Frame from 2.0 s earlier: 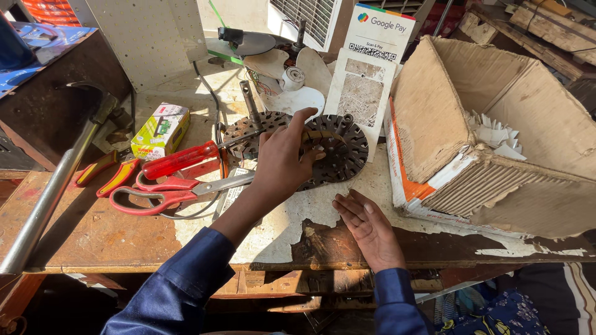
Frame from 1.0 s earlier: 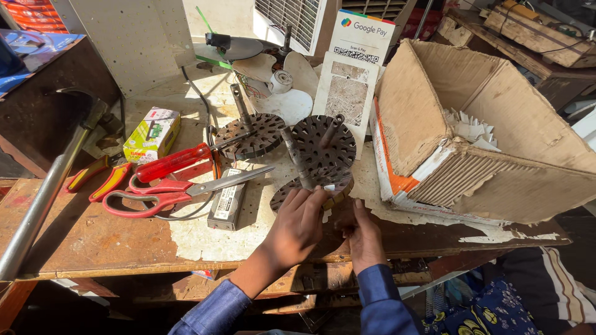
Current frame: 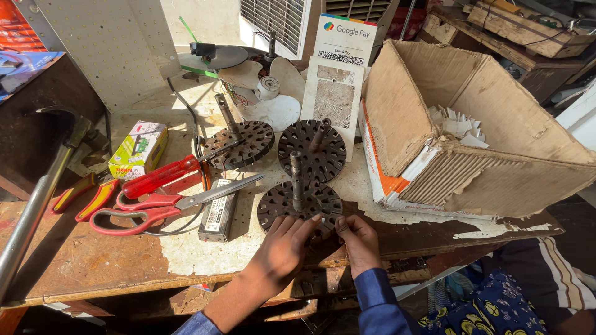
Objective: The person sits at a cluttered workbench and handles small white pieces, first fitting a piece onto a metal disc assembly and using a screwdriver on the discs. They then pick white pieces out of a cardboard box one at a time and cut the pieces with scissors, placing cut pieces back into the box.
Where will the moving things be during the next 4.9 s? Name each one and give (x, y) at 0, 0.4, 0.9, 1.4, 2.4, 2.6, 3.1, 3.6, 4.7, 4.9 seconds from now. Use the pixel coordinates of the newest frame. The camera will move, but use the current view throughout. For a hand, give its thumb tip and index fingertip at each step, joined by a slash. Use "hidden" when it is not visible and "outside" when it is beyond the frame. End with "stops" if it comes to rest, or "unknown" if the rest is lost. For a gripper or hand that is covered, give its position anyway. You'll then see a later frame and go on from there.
slotted metal stator disc with shaft: (299, 207) (297, 210) (297, 199) (297, 199) (297, 199) (297, 199) (297, 199) (320, 175) (301, 135) (302, 138)
left hand: (304, 239)/(316, 214) (316, 255)/(332, 223) (359, 224)/(374, 183) (444, 164)/(470, 118) (442, 178)/(436, 144) (437, 182)/(430, 149) (427, 182)/(437, 150) (351, 206)/(360, 176) (333, 154)/(324, 125) (341, 167)/(335, 140)
right hand: (339, 219)/(339, 227) (342, 211)/(341, 222) (499, 160)/(513, 152) (446, 177)/(476, 156) (455, 155)/(468, 178) (448, 160)/(455, 178) (472, 167)/(493, 132) (471, 169)/(466, 148) (466, 174)/(453, 159) (466, 176)/(452, 164)

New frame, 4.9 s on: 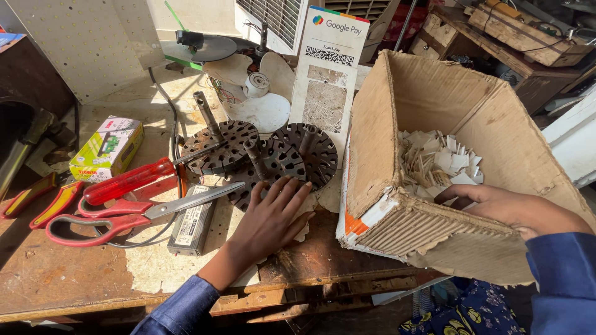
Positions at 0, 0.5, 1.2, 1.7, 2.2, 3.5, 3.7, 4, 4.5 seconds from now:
slotted metal stator disc with shaft: (265, 174) (261, 172) (264, 186) (253, 183) stops
cardboard box of white pieces: (452, 170) (440, 170) (443, 179) (448, 184) (451, 186) (443, 196) (445, 198) (442, 196) (437, 195)
left hand: (307, 212)/(303, 180) (299, 208)/(299, 178) (291, 250)/(302, 223) (292, 252)/(302, 228) (294, 255)/(300, 233) (259, 251)/(266, 221) (262, 250)/(260, 227) (277, 270)/(280, 244) (374, 281)/(413, 241)
right hand: (449, 219)/(436, 202) (440, 217)/(426, 200) (448, 222)/(441, 213) (450, 216)/(449, 210) (451, 216)/(452, 206) (448, 221)/(454, 212) (445, 225)/(455, 217) (451, 219)/(458, 211) (430, 233)/(431, 217)

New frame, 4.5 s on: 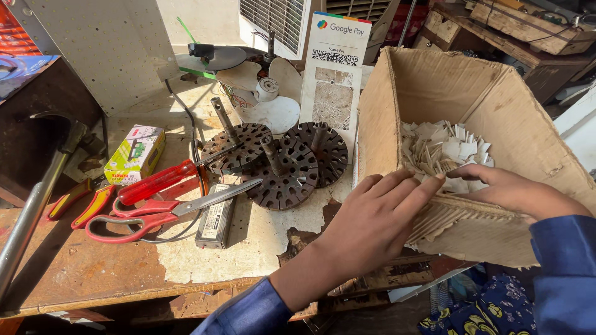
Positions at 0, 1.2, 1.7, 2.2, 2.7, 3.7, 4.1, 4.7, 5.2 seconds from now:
cardboard box of white pieces: (456, 156) (457, 131) (458, 134) (458, 131) (455, 115) (461, 139) (468, 151) (455, 165) (469, 170)
left hand: (408, 220)/(440, 179) (442, 147)/(439, 147) (426, 166)/(422, 166) (406, 188)/(405, 173) (405, 199)/(410, 169) (399, 223)/(413, 167) (398, 242)/(411, 190) (402, 225)/(398, 186) (411, 228)/(420, 169)
right hand: (451, 199)/(450, 186) (453, 169)/(448, 161) (463, 151)/(461, 126) (462, 165)/(458, 133) (449, 149)/(446, 128) (438, 161)/(432, 142) (437, 162)/(439, 145) (434, 164)/(439, 149) (452, 154)/(458, 146)

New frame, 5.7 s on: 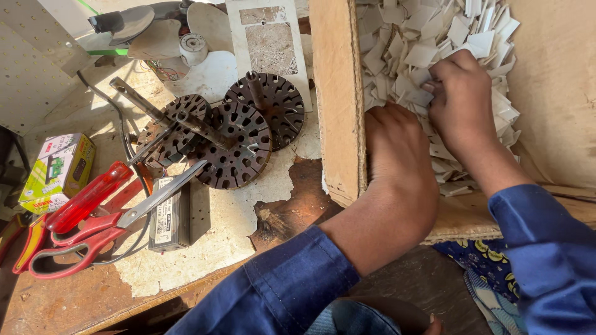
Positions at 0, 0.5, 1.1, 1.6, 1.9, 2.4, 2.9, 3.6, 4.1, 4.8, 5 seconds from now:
cardboard box of white pieces: (456, 98) (466, 95) (481, 87) (482, 82) (497, 82) (501, 81) (491, 80) (498, 76) (489, 70) (492, 74) (493, 76)
small folded white pieces: (422, 77) hidden hidden hidden hidden (482, 48) (477, 63) (483, 69) (472, 65) hidden hidden
left hand: (411, 171)/(384, 123) (436, 72)/(458, 0) (458, 35)/(461, 18) (453, 57)/(456, 27) (473, 56)/(479, 33) (473, 42)/outside (453, 54)/(451, 28) (451, 76)/(455, 36) (461, 40)/outside (463, 38)/outside (461, 45)/outside
right hand: (442, 89)/(432, 81) (422, 87)/(431, 68) (451, 108)/(437, 93) (445, 107)/(439, 92) (450, 101)/(451, 91) (479, 69)/(491, 26) (475, 80)/(489, 53) (473, 84)/(494, 61) (459, 79)/(474, 47) (469, 79)/(466, 66) (475, 78)/(470, 70)

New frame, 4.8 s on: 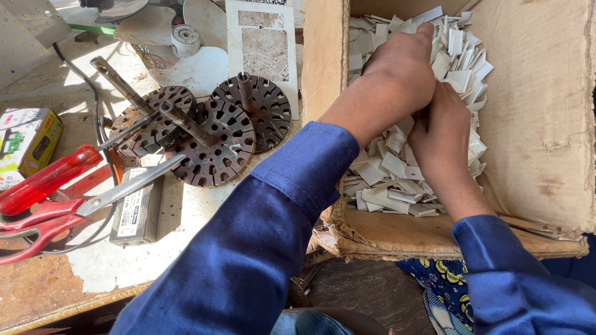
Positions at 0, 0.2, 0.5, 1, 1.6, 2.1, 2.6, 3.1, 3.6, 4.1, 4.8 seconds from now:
cardboard box of white pieces: (445, 112) (446, 113) (446, 112) (448, 114) (443, 114) (439, 115) (438, 119) (431, 114) (417, 117) (394, 126) (405, 140)
left hand: (420, 75)/(430, 15) (418, 81)/(424, 30) (417, 81)/(427, 23) (429, 69)/(413, 20) (428, 73)/(421, 63) (413, 59)/(413, 38) (408, 42)/(424, 15) (402, 56)/(407, 44) (392, 89)/(403, 49) (351, 70)/(344, 26) (335, 91)/(327, 44)
right hand: (425, 113)/(423, 101) (431, 112)/(427, 105) (429, 107)/(431, 104) (416, 113)/(419, 94) (427, 108)/(420, 102) (439, 108)/(432, 97) (373, 123)/(383, 97) (356, 123)/(365, 105) (353, 117)/(363, 108) (376, 109)/(386, 112) (384, 129)/(388, 130)

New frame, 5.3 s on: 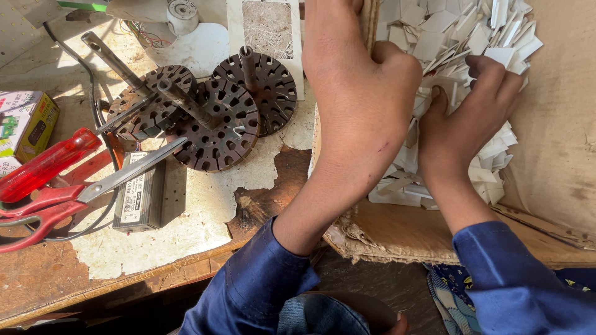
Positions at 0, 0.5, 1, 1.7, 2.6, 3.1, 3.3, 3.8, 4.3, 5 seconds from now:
cardboard box of white pieces: (458, 112) (446, 111) (437, 100) (434, 108) (458, 114) (445, 126) (443, 127) (444, 125) (441, 127) (438, 131)
left hand: (375, 54)/outside (378, 52)/(374, 9) (378, 45)/outside (375, 56)/outside (414, 59)/(450, 23) (403, 62)/(432, 14) (423, 66)/(438, 11) (426, 79)/(433, 45) (404, 79)/outside (404, 82)/outside
right hand: (444, 98)/(463, 74) (356, 111)/(373, 74) (339, 106)/(360, 57) (354, 96)/(370, 68) (409, 91)/(412, 99) (430, 87)/(425, 86) (446, 83)/(441, 80) (451, 74)/(442, 83) (462, 75)/(455, 83) (487, 67)/(456, 77)

